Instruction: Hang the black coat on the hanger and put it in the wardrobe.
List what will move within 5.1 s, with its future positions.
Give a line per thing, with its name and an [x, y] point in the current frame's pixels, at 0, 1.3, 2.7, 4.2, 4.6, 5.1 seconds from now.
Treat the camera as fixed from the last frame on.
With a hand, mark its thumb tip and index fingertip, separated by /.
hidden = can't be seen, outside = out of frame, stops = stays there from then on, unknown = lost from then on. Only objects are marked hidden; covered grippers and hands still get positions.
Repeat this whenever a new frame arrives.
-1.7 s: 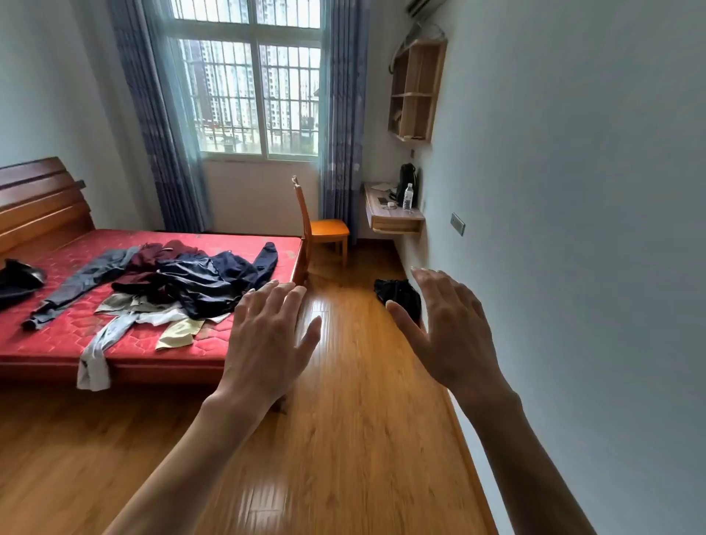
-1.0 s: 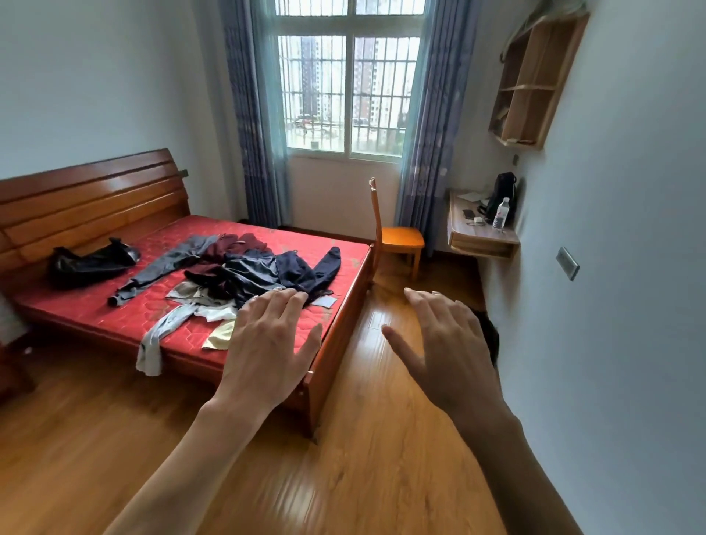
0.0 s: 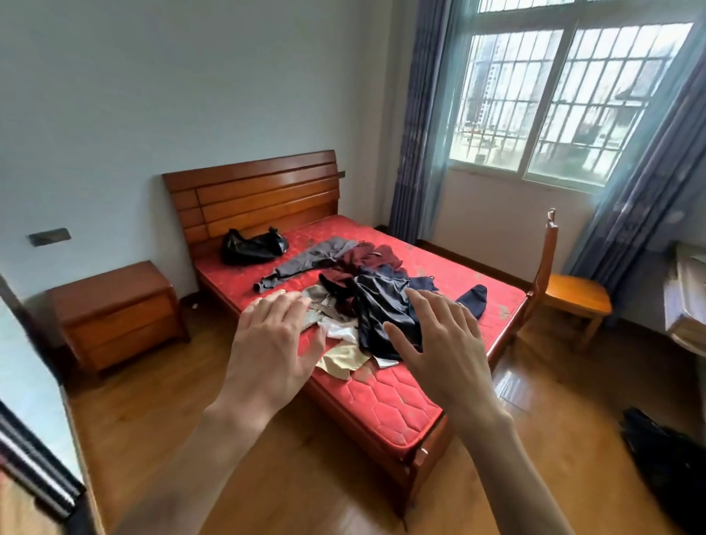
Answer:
black coat: [386, 307] [386, 307] [386, 307] [404, 314] [405, 316] [409, 296]
left hand: [323, 327]/[303, 302] [349, 214]/[342, 210] [380, 230]/[382, 228] [412, 340]/[426, 344] [421, 337]/[423, 339] [423, 297]/[426, 297]
right hand: [391, 325]/[412, 291] [387, 214]/[401, 203] [402, 240]/[417, 236] [418, 347]/[422, 353] [423, 346]/[422, 348] [418, 313]/[416, 318]

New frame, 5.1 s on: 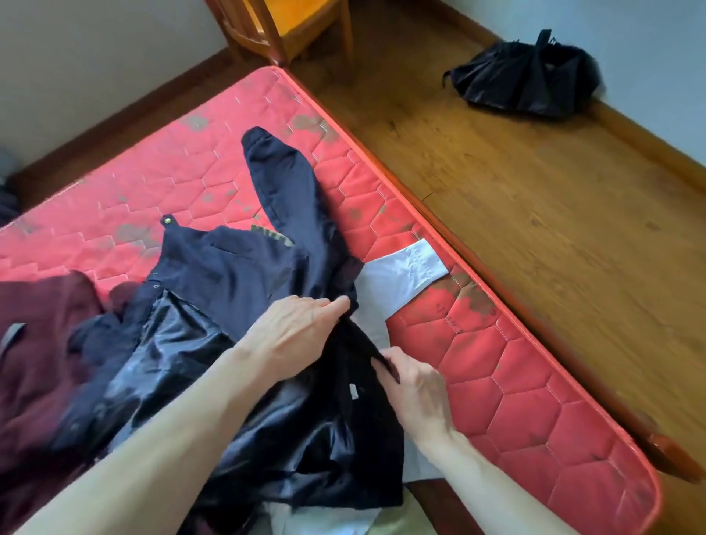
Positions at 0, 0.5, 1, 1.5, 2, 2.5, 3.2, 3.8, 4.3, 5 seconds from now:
black coat: [248, 325] [188, 410] outside hidden hidden hidden hidden hidden hidden hidden
left hand: [321, 319]/[333, 314] outside unknown
right hand: [374, 357]/[380, 361] [261, 374]/[278, 360] unknown

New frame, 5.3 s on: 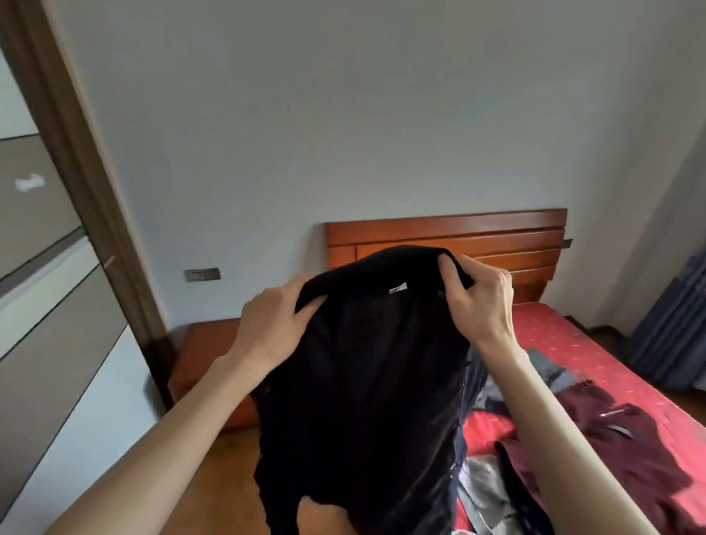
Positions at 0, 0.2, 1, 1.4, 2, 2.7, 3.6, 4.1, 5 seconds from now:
black coat: [370, 397] [313, 387] [138, 370] [7, 415] outside hidden hidden hidden hidden
left hand: [324, 292]/[309, 300] [273, 288]/[257, 296] [32, 312]/[24, 340] outside unknown
right hand: [446, 257]/[463, 291] [386, 248]/[407, 281] [156, 234]/[189, 251] [8, 254]/[60, 279] outside unknown

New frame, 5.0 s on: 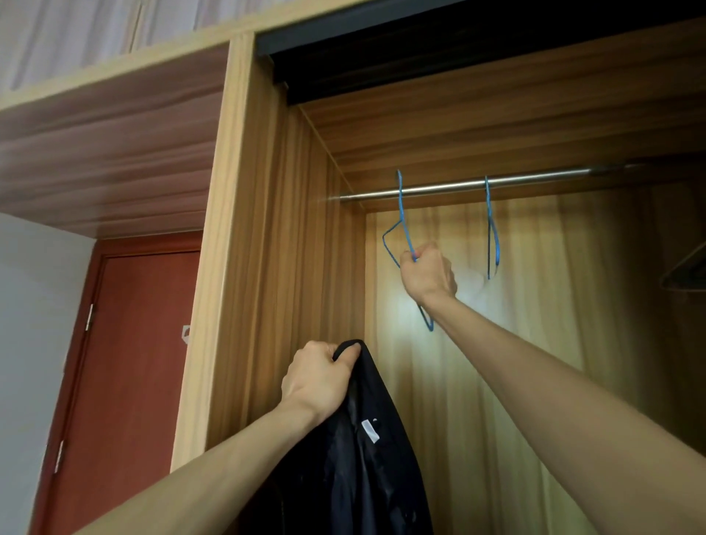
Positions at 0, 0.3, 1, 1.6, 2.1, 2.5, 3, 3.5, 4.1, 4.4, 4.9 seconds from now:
black coat: [353, 463] [365, 483] outside outside hidden hidden hidden hidden hidden hidden hidden
blue wire hanger: [408, 248] [411, 340] [480, 469] outside hidden outside hidden hidden outside outside outside
left hand: [354, 339]/[343, 376] [366, 342]/[349, 383] [368, 424]/[334, 470] outside outside outside outside outside outside outside outside
right hand: [411, 252]/[414, 257] [400, 299]/[413, 317] [466, 387]/[457, 419] outside unknown

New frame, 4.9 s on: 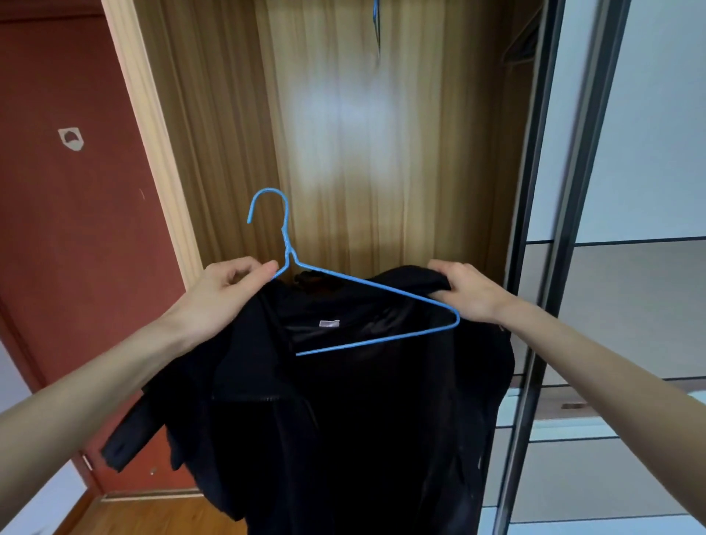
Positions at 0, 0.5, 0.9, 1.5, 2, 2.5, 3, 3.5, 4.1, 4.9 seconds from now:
black coat: [336, 414] [351, 398] [346, 394] [329, 371] [362, 379] [384, 387] [364, 387] [398, 337] [388, 213] [348, 124]
blue wire hanger: [303, 303] [298, 282] [323, 263] [341, 253] [357, 246] [378, 264] [369, 263] [404, 220] [384, 90] outside
left hand: [277, 262]/[264, 296] [274, 248]/[260, 253] [306, 231]/[289, 234] [325, 224]/[314, 226] [321, 247]/[305, 240] [361, 241]/[344, 257] [359, 243]/[341, 260] [343, 206]/[329, 224] [335, 89]/[309, 97] outside
right hand: [430, 293]/[434, 293] [441, 266]/[444, 256] [400, 248]/[398, 257] [377, 241]/[381, 250] [389, 220]/[397, 234] [416, 253]/[421, 262] [413, 257]/[408, 243] [442, 215]/[467, 236] [421, 62]/[443, 86] outside

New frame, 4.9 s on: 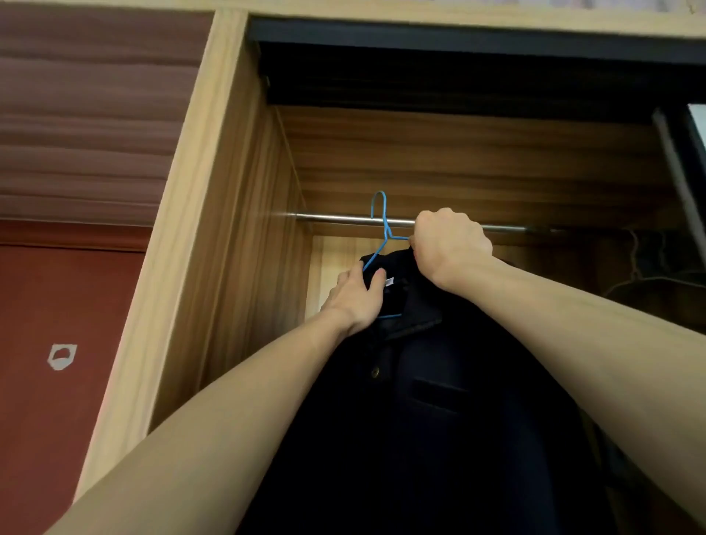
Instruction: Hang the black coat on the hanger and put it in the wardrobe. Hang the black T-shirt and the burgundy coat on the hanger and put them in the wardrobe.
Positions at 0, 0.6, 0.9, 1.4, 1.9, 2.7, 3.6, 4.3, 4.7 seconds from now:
black coat: [425, 414] [412, 380] [421, 370] [412, 389] [416, 415] [434, 534] [434, 534] hidden hidden
blue wire hanger: [386, 259] [383, 256] [393, 249] [394, 271] [398, 276] [372, 287] hidden hidden hidden
left hand: [382, 267]/[364, 263] [385, 294]/[367, 275] [393, 289]/[374, 269] [390, 306]/[369, 286] [376, 312]/[370, 300] [407, 480]/[405, 421] unknown
right hand: [427, 242]/[427, 233] [424, 246]/[419, 238] [429, 242]/[426, 232] [418, 263]/[418, 256] [408, 279]/[426, 278] [486, 501]/[497, 406] unknown

